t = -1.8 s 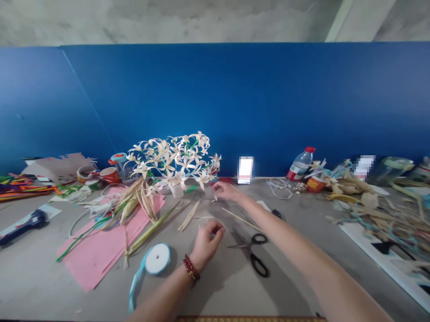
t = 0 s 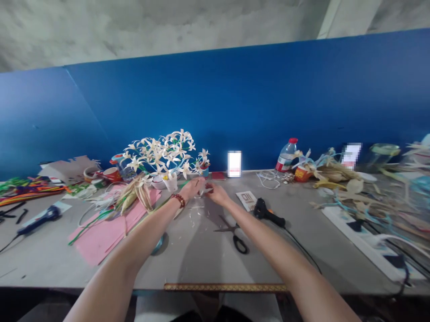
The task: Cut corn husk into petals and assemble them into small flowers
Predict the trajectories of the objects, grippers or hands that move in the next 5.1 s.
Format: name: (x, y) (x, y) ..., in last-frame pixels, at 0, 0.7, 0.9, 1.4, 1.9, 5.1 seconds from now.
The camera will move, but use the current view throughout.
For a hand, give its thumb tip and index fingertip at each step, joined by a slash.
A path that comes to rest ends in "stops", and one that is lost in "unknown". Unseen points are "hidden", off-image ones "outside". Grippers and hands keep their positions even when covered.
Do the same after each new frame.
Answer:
small corn husk strip: hidden (188, 197) (190, 202) (196, 217) (195, 223) hidden
right hand: (203, 188)/(203, 184) (208, 206)/(208, 205) (204, 207)/(205, 207) (205, 218)/(202, 218) (208, 228)/(209, 231) (241, 231)/(243, 232)

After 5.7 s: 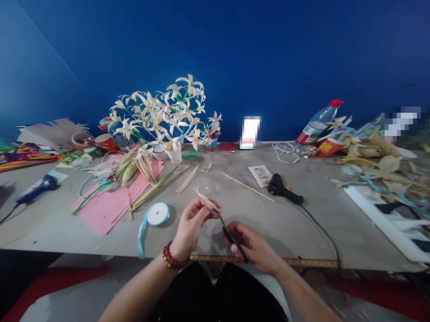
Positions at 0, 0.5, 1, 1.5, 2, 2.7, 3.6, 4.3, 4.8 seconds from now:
black-handled scissors: (229, 234) (231, 233) (227, 222) (230, 229) (238, 255) (238, 270) (230, 222) (226, 202) (225, 201)
small corn husk strip: (205, 199) (206, 197) (204, 196) (207, 200) (209, 226) (205, 245) (200, 192) (206, 178) (206, 178)
left hand: (213, 205)/(212, 211) (213, 203)/(212, 207) (209, 200)/(207, 204) (214, 207)/(214, 212) (221, 236)/(217, 238) (219, 258)/(213, 254) (212, 198)/(208, 201) (214, 182)/(212, 188) (214, 182)/(212, 188)
right hand: (226, 247)/(229, 240) (228, 241)/(227, 235) (224, 231)/(223, 226) (231, 242)/(230, 237) (241, 276)/(238, 265) (242, 297)/(236, 275) (231, 234)/(230, 230) (225, 206)/(228, 209) (224, 206)/(228, 210)

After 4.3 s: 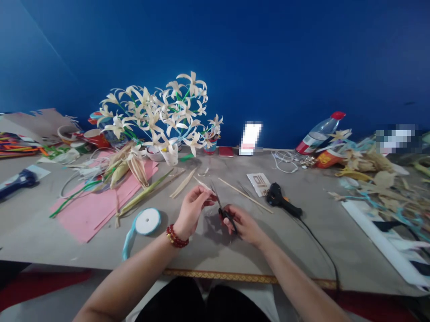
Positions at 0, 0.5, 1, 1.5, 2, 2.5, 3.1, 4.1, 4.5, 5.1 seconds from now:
black-handled scissors: (223, 213) (222, 211) (223, 212) (230, 219) (229, 219) (229, 219) (237, 197) (239, 199) (234, 224) (233, 226)
small corn husk strip: (204, 185) (203, 185) (203, 185) (212, 190) (214, 191) (212, 191) (224, 211) (223, 208) (212, 201) (213, 204)
left hand: (212, 191)/(209, 197) (212, 190)/(209, 197) (210, 191)/(209, 197) (215, 200)/(216, 208) (216, 204)/(216, 212) (218, 204)/(216, 212) (223, 216)/(222, 223) (222, 205)/(221, 209) (216, 203)/(214, 208) (218, 206)/(215, 209)
right hand: (222, 218)/(225, 220) (221, 217)/(225, 221) (219, 218)/(227, 222) (230, 225)/(238, 229) (228, 224)/(235, 229) (229, 225)/(234, 230) (226, 211)/(230, 203) (225, 209)/(232, 205) (230, 240)/(239, 232) (227, 238)/(240, 234)

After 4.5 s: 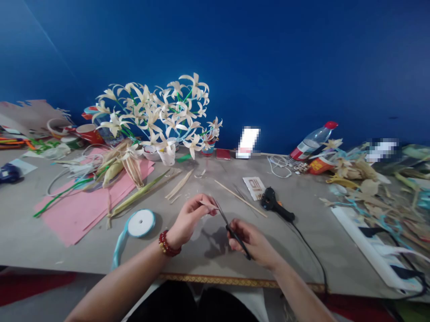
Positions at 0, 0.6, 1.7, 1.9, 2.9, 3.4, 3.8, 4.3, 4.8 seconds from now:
black-handled scissors: (230, 229) (229, 230) (244, 243) stops
small corn husk strip: (209, 205) (210, 207) (217, 208) (217, 206) (219, 205) (219, 208) stops
left hand: (212, 207)/(210, 211) (215, 210)/(212, 212) (220, 212)/(218, 216) (218, 210)/(218, 214) (216, 208)/(220, 208) (215, 209)/(217, 212) (206, 201)/(210, 200) (209, 206)/(212, 209) (214, 208)/(216, 213)
right hand: (226, 245)/(234, 236) (223, 242)/(235, 239) (225, 217)/(226, 216) (220, 206)/(222, 214) (224, 205)/(224, 208) (222, 210)/(223, 215) (227, 208)/(228, 212) (226, 208)/(227, 213) (223, 209)/(224, 213)

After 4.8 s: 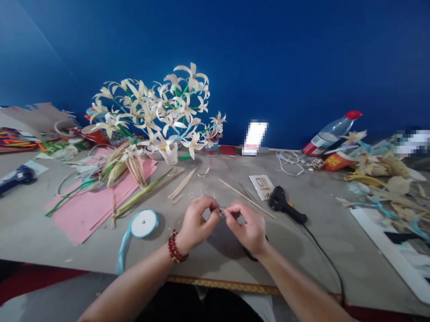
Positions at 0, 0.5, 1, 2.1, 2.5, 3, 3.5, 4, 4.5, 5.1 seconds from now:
right hand: (227, 211)/(227, 216) (229, 209)/(228, 215) (232, 209)/(232, 213) (228, 209)/(228, 211) (224, 210)/(223, 212) (222, 211)/(221, 209) (226, 208)/(224, 205) (229, 206)/(227, 204) (231, 205)/(228, 206) (225, 210)/(225, 214)

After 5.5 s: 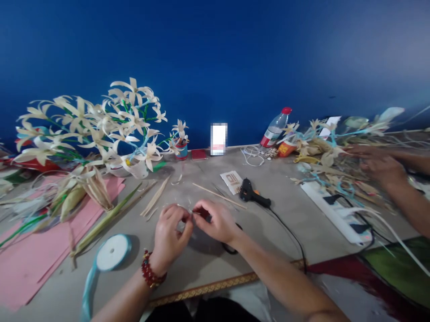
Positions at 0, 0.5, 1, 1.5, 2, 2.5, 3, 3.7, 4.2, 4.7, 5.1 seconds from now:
small corn husk strip: (191, 213) (193, 212) (193, 212) (193, 214) (191, 215) (191, 216) (192, 215) (191, 217) (191, 219) (194, 222) (195, 219)
right hand: (195, 215)/(195, 214) (198, 214)/(195, 212) (199, 214)/(196, 212) (195, 216)/(195, 219) (201, 210)/(200, 212) (195, 215)/(195, 218) (197, 215)/(197, 216) (205, 207)/(203, 210) (196, 222)/(191, 225) (196, 223)/(198, 223) (197, 215)/(199, 217)

